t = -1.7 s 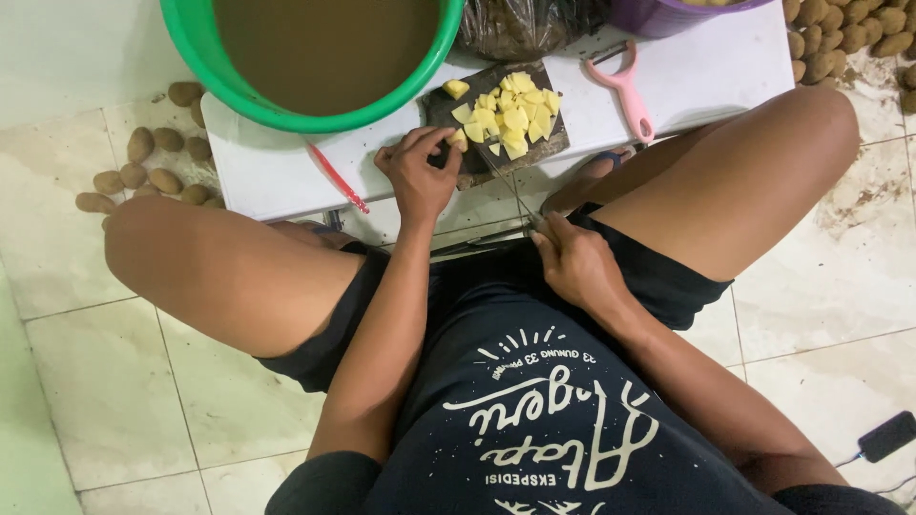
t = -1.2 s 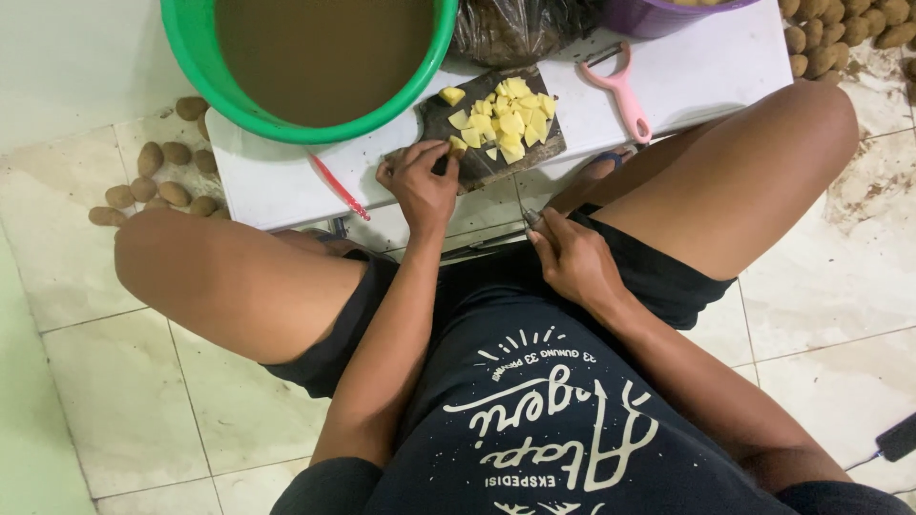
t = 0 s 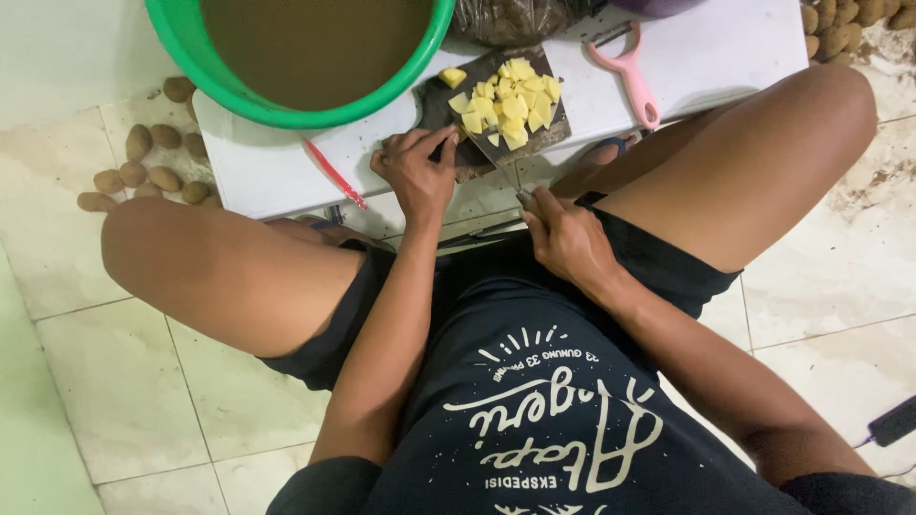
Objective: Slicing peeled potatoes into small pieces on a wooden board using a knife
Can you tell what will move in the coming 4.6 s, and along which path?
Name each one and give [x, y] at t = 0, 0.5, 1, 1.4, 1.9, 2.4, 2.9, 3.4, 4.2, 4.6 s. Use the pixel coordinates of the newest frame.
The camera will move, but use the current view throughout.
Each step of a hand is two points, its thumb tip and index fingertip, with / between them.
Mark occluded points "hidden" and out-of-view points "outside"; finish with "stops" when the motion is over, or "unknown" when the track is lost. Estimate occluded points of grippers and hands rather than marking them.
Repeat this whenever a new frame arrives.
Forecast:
kitchen knife: [511, 185] [512, 193] [507, 190] [506, 185] [524, 199] [504, 195] [508, 195] [518, 199] [501, 182] [522, 201]
right hand: [525, 214]/[534, 187] [527, 225]/[535, 199] [523, 227]/[533, 198] [521, 223]/[533, 194] [543, 237]/[553, 211] [525, 231]/[535, 200] [526, 233]/[538, 205] [532, 235]/[544, 208] [519, 219]/[529, 190] [536, 238]/[546, 213]

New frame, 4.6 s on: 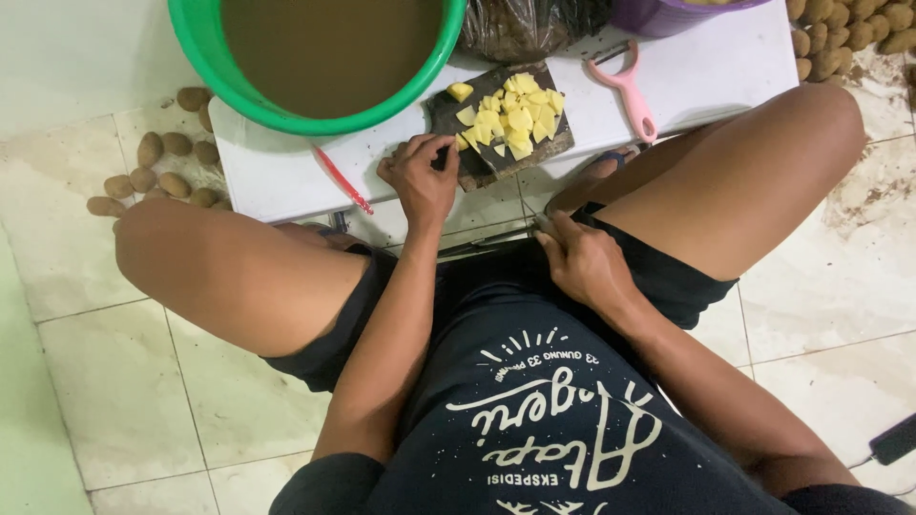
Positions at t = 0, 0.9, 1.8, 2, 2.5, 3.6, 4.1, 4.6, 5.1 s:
kitchen knife: [525, 205] [518, 194] [502, 185] [508, 190] [516, 199] [527, 204] [506, 197] [502, 191] [531, 207]
right hand: [538, 241]/[549, 217] [540, 226]/[547, 201] [525, 220]/[531, 196] [526, 226]/[536, 199] [535, 232]/[544, 206] [544, 242]/[555, 224] [531, 233]/[539, 204] [526, 225]/[533, 198] [555, 247]/[563, 224]

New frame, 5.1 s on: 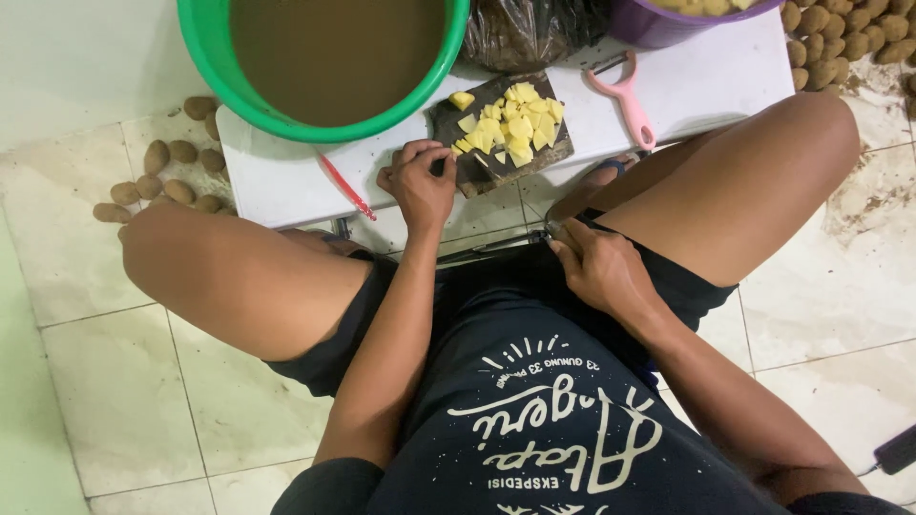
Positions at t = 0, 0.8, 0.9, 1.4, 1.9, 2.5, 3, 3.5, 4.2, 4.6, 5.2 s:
kitchen knife: [532, 209] [529, 203] [528, 203] [516, 208] [505, 200] [539, 208] [569, 173] [593, 167] [525, 205] [517, 203] [516, 200]
peeled potato chunk: [461, 100] [461, 100] [461, 100] [461, 100] [461, 100] [461, 100] [461, 100] [467, 103] [467, 105] [463, 113] [449, 124]
left hand: [454, 156]/[451, 155] [455, 157]/[455, 150] [455, 157]/[454, 152] [455, 159]/[453, 157] [455, 162]/[452, 158] [461, 154]/[460, 153] [526, 163]/[527, 135] [467, 124]/[459, 88] [453, 122]/[457, 97] [464, 120]/[466, 96] [451, 137]/[440, 121]
right hand: [556, 248]/[564, 225] [545, 237]/[556, 212] [543, 239]/[555, 213] [530, 238]/[538, 214] [522, 236]/[533, 209] [560, 249]/[571, 222] [595, 221]/[599, 184] [620, 222]/[629, 183] [550, 237]/[555, 215] [540, 237]/[546, 214] [537, 233]/[543, 211]

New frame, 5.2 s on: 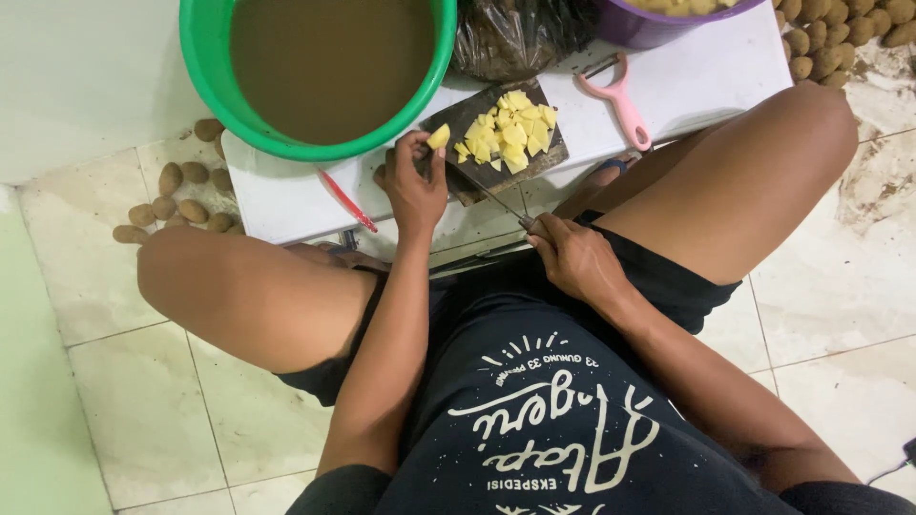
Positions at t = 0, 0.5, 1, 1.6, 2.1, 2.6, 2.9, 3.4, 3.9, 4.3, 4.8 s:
kitchen knife: [508, 207] [514, 200] [509, 204] [512, 203] [508, 204] [504, 213] [509, 205] [501, 208] [496, 201] [497, 202] [480, 184]
peeled potato chunk: [438, 137] [439, 148] [446, 157] [447, 154] [445, 149] [433, 152] [443, 148] stops
left hand: [441, 150]/[429, 135] [440, 161]/[430, 145] [456, 163]/[442, 146] [444, 169]/[450, 168] [437, 156]/[434, 137] [426, 153]/[424, 138] [441, 158]/[437, 136] [439, 161]/[440, 148] [441, 160]/[438, 154] [439, 161]/[437, 155] [445, 157]/[442, 152]
right hand: [530, 239]/[536, 217] [530, 233]/[539, 218] [532, 234]/[537, 221] [532, 233]/[538, 216] [526, 237]/[533, 222] [525, 244]/[533, 230] [527, 239]/[536, 222] [518, 236]/[525, 211] [515, 233]/[524, 207] [514, 232]/[518, 206] [495, 212]/[502, 195]

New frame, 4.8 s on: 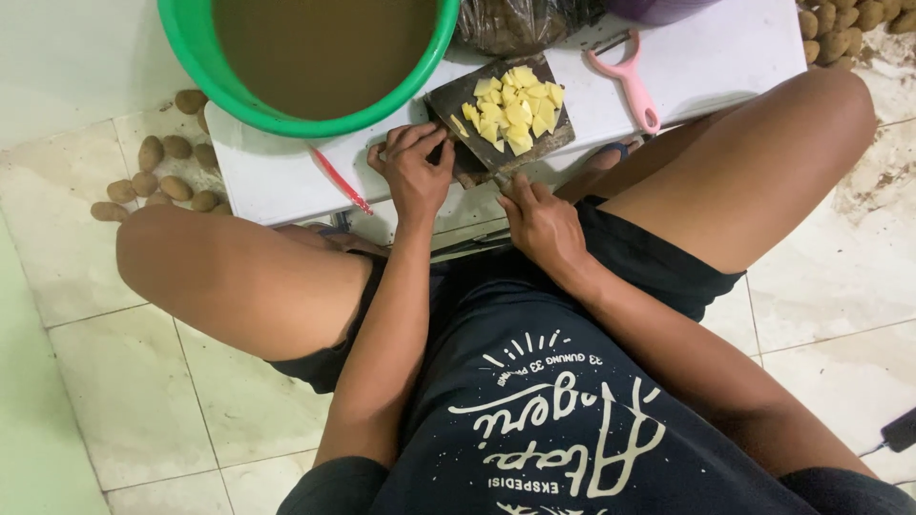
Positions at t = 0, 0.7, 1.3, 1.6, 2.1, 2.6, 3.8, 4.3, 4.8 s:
kitchen knife: [487, 167] [504, 181] [502, 182] [500, 180] [476, 157] [499, 177] [515, 186] stops
right hand: [501, 198]/[509, 180] [520, 208]/[524, 188] [516, 215]/[523, 196] [517, 209]/[524, 185] [492, 188]/[501, 160] [511, 206]/[519, 184] [531, 218]/[542, 194] stops

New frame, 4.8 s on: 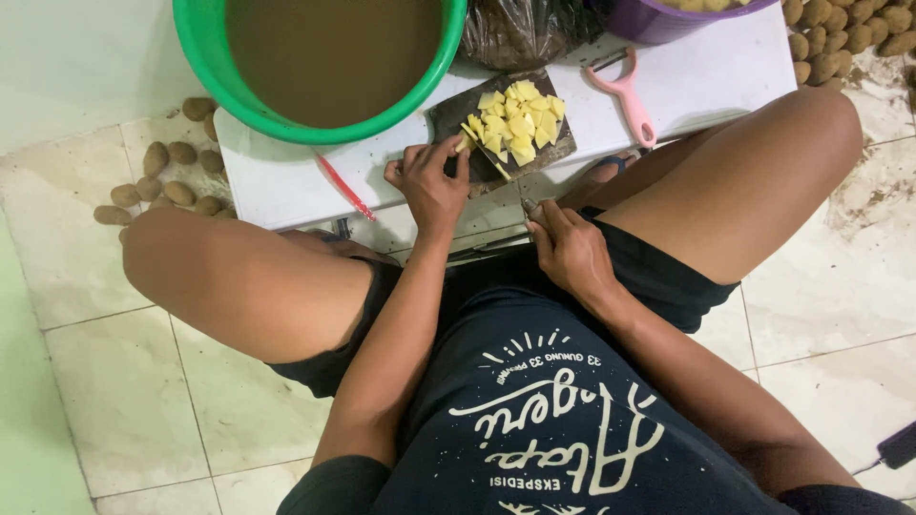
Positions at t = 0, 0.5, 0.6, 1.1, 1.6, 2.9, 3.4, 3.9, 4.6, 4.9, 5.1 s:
kitchen knife: [517, 190] [516, 191] [514, 190] [511, 182] [513, 185] [517, 196] [526, 199] [529, 207] [528, 202] [522, 196] [521, 195]
right hand: [529, 225]/[541, 198] [529, 227]/[537, 201] [530, 224]/[537, 197] [525, 211]/[532, 193] [528, 213]/[536, 193] [526, 234]/[534, 224] [532, 231]/[545, 210] [541, 239]/[551, 223] [541, 229]/[550, 211] [537, 229]/[548, 203] [537, 226]/[547, 202]

